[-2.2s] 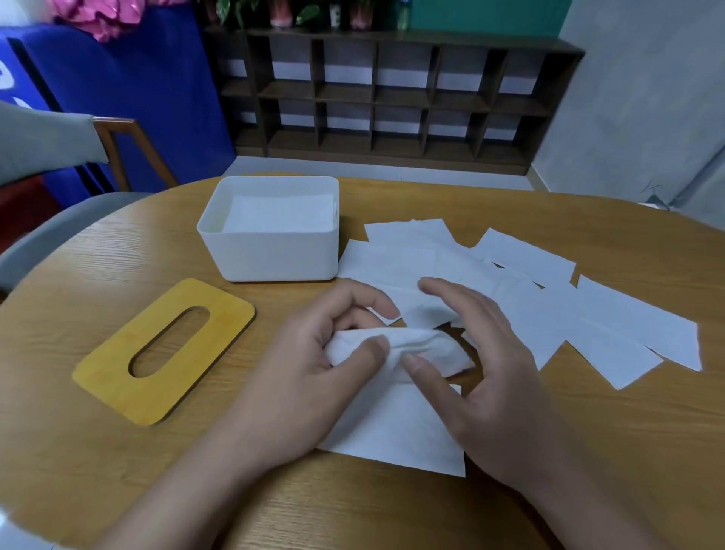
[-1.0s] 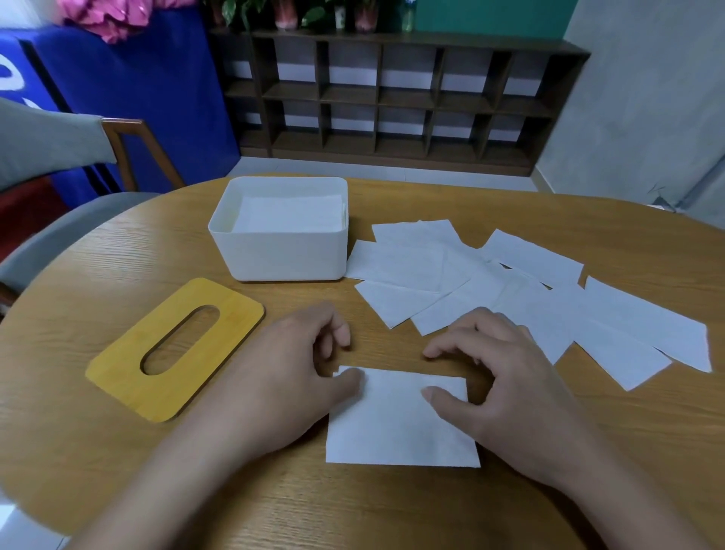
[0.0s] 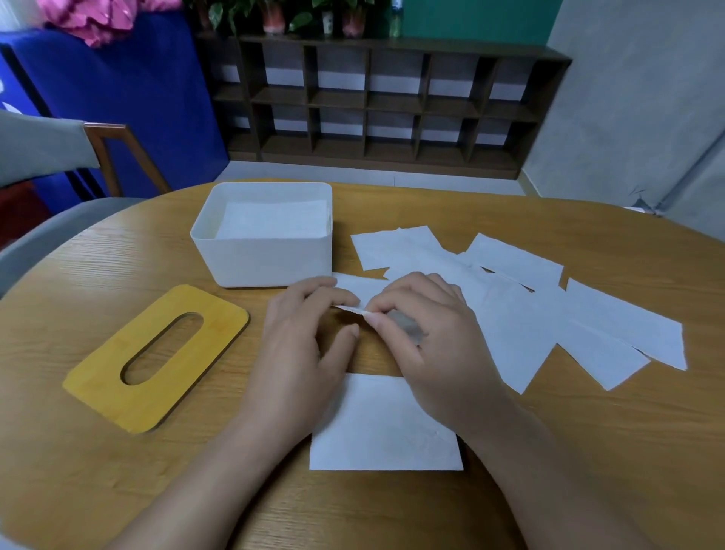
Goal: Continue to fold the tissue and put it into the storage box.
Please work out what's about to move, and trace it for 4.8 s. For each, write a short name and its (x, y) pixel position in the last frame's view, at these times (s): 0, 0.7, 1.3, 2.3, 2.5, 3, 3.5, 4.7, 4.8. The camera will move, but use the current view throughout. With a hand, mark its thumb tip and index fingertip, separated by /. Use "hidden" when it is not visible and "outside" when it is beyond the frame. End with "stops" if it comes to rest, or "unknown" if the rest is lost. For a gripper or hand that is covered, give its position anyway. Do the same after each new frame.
white tissue stack: (387, 434) (387, 434) (387, 434) (391, 439) (398, 381) (391, 379) (387, 381) (392, 373) (397, 364)
white tissue: (379, 306) (373, 300) (368, 421) hidden hidden hidden hidden hidden hidden
white tissue: (362, 287) (363, 338) stops
left hand: (350, 332)/(356, 305) (355, 302)/(358, 325) (365, 395)/(353, 380) (386, 429)/(363, 396) (377, 380)/(366, 334) (361, 377)/(352, 322) (354, 390)/(349, 339) (352, 369)/(346, 337) (356, 361)/(342, 323)
right hand: (380, 311)/(375, 317) (439, 300)/(426, 291) (421, 399)/(417, 355) (410, 430)/(428, 417) (428, 367)/(435, 367) (413, 378)/(421, 361) (402, 394)/(407, 377) (424, 365)/(419, 348) (428, 355)/(423, 336)

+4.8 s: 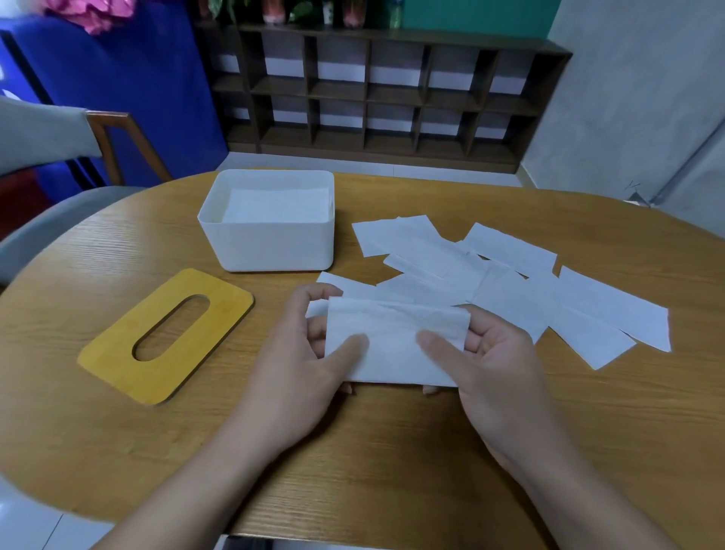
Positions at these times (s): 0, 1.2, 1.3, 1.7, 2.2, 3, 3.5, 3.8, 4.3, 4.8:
white tissue stack: (397, 342) (278, 199) (279, 202) stops
white tissue: (362, 290) (362, 290) (362, 290) (362, 290) (362, 304) (397, 374) (403, 387) stops
white tissue: (421, 291) (421, 291) (421, 291) (421, 291) (421, 291) (421, 291) (421, 291) (405, 299) (385, 300) (387, 361)
left hand: (358, 339)/(345, 303) (251, 210)/(243, 203) (254, 210)/(246, 208) (291, 231)/(292, 214) (350, 320)/(359, 309) (375, 325)/(369, 336) (372, 346)/(371, 331) (371, 339)/(376, 323) (366, 311)/(375, 307) (385, 337)/(390, 326)
right hand: (426, 334)/(421, 315) (310, 197)/(313, 194) (308, 199)/(314, 206) (343, 219)/(343, 209) (374, 337)/(371, 329) (416, 336)/(416, 331) (418, 326)/(422, 320) (415, 321)/(416, 331) (427, 309)/(418, 310) (414, 331)/(407, 306)

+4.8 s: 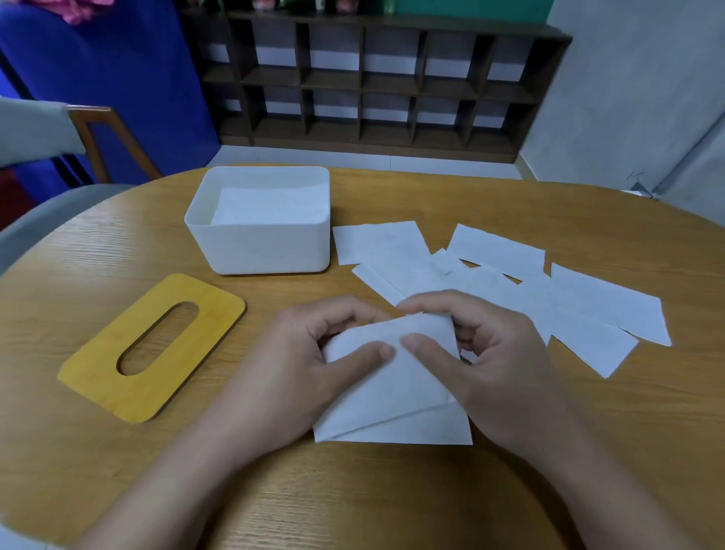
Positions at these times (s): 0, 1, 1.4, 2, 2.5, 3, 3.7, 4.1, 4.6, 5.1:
white tissue: (387, 374) (403, 406) (403, 406) (403, 406) (403, 406) (403, 406) hidden hidden hidden hidden
white tissue: (397, 280) (397, 280) (413, 299) (395, 320) (385, 335) (406, 395) (402, 409) (406, 385) (389, 357) (375, 352)
left hand: (384, 349)/(390, 336) (388, 369)/(390, 350) (386, 369)/(391, 349) (372, 319)/(376, 312) (376, 318)/(360, 275) (381, 370)/(373, 351) (399, 414)/(369, 360) (377, 357)/(359, 355) (355, 354)/(346, 302) (332, 338)/(314, 275)
right hand: (415, 341)/(408, 315) (454, 305)/(474, 273) (459, 305)/(440, 279) (417, 309)/(412, 309) (436, 304)/(431, 324) (425, 340)/(428, 308) (409, 382)/(405, 347) (421, 353)/(432, 353) (407, 351)/(409, 314) (396, 355)/(400, 314)

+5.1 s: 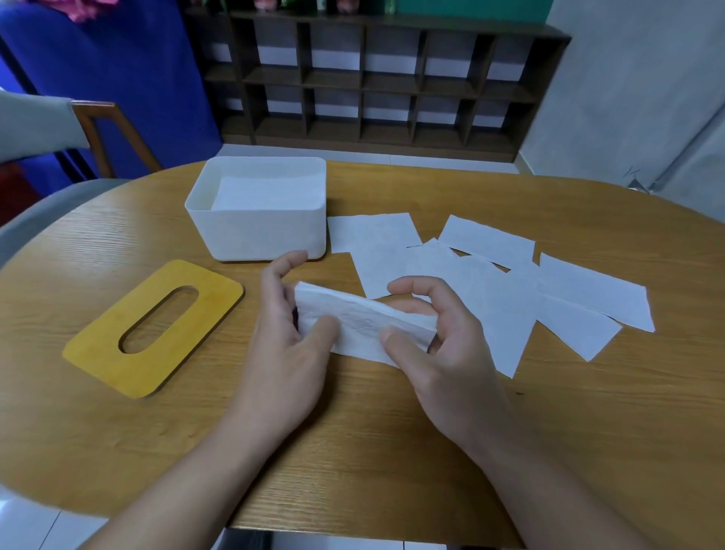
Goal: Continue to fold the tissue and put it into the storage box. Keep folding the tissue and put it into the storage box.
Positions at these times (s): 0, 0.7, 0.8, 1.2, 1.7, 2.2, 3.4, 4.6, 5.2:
white tissue: (365, 323) (373, 291) (371, 293) (376, 290) (372, 265) (262, 167) (265, 192) stops
white tissue: (383, 268) hidden hidden hidden hidden hidden (379, 257) (391, 295) (376, 357)
left hand: (326, 319)/(309, 257) (326, 303)/(293, 250) (325, 303)/(299, 267) (340, 307)/(340, 301) (332, 288)/(321, 273) (235, 188)/(218, 172) (385, 292)/(390, 274) (337, 271)/(361, 278) (354, 328)/(355, 296)
right hand: (387, 333)/(391, 294) (415, 302)/(419, 283) (415, 299)/(434, 274) (421, 302)/(425, 292) (420, 291)/(425, 274) (294, 186)/(300, 170) (398, 296)/(409, 269) (426, 286)/(425, 272) (393, 332)/(391, 313)

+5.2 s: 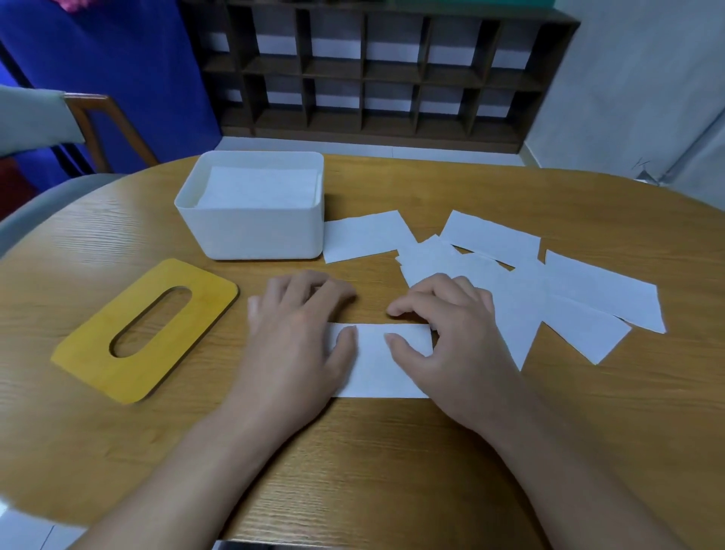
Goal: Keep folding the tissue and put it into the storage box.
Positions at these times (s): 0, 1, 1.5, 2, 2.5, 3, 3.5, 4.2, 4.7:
white tissue: (366, 236) (364, 271) (360, 274) (360, 269) (374, 332) (371, 360) (393, 386) (380, 393) (380, 393)
white tissue: hidden hidden hidden (435, 310) (435, 310) (435, 310) (429, 293) (370, 312) (384, 321)
left hand: (352, 330)/(352, 298) (342, 300)/(341, 300) (352, 299)/(337, 283) (328, 266)/(326, 274) (341, 297)/(341, 291) (339, 329)/(341, 313) (364, 352)/(381, 345) (363, 323)/(364, 302) (350, 311)/(349, 294)
right hand: (392, 335)/(391, 315) (397, 325)/(394, 325) (396, 324)/(393, 317) (398, 309)/(416, 263) (411, 308)/(412, 272) (405, 329)/(418, 300) (432, 308)/(424, 315) (403, 313)/(395, 323) (435, 296)/(445, 264)

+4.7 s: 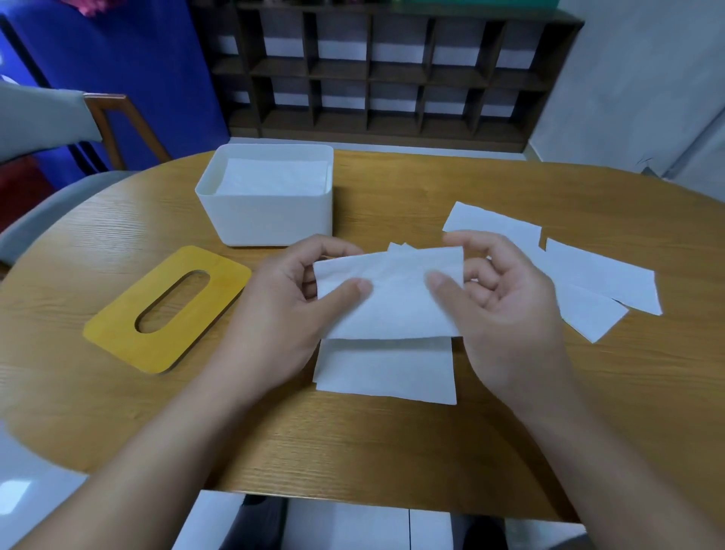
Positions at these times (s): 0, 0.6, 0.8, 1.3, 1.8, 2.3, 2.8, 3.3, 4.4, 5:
white tissue: (391, 295) (390, 360) (392, 358) (385, 327) (386, 344) (386, 340) (364, 343) (288, 201) (276, 175) (276, 175)
white tissue: (518, 293) (518, 293) (518, 293) (518, 293) (518, 293) (518, 293) (518, 293) (518, 293) (518, 293) (510, 309)
left hand: (359, 287)/(358, 271) (375, 362)/(352, 304) (377, 360)/(350, 343) (367, 338)/(351, 308) (349, 358)/(353, 307) (347, 351)/(348, 313) (319, 339)/(329, 333) (239, 202)/(223, 187) (369, 245)/(378, 234) (463, 372)/(456, 332)
right hand: (438, 271)/(448, 242) (422, 343)/(432, 306) (419, 353)/(417, 310) (408, 342)/(410, 315) (410, 346)/(420, 320) (411, 341)/(426, 319) (403, 339)/(412, 322) (359, 200)/(364, 198) (385, 246)/(390, 243) (487, 362)/(494, 344)

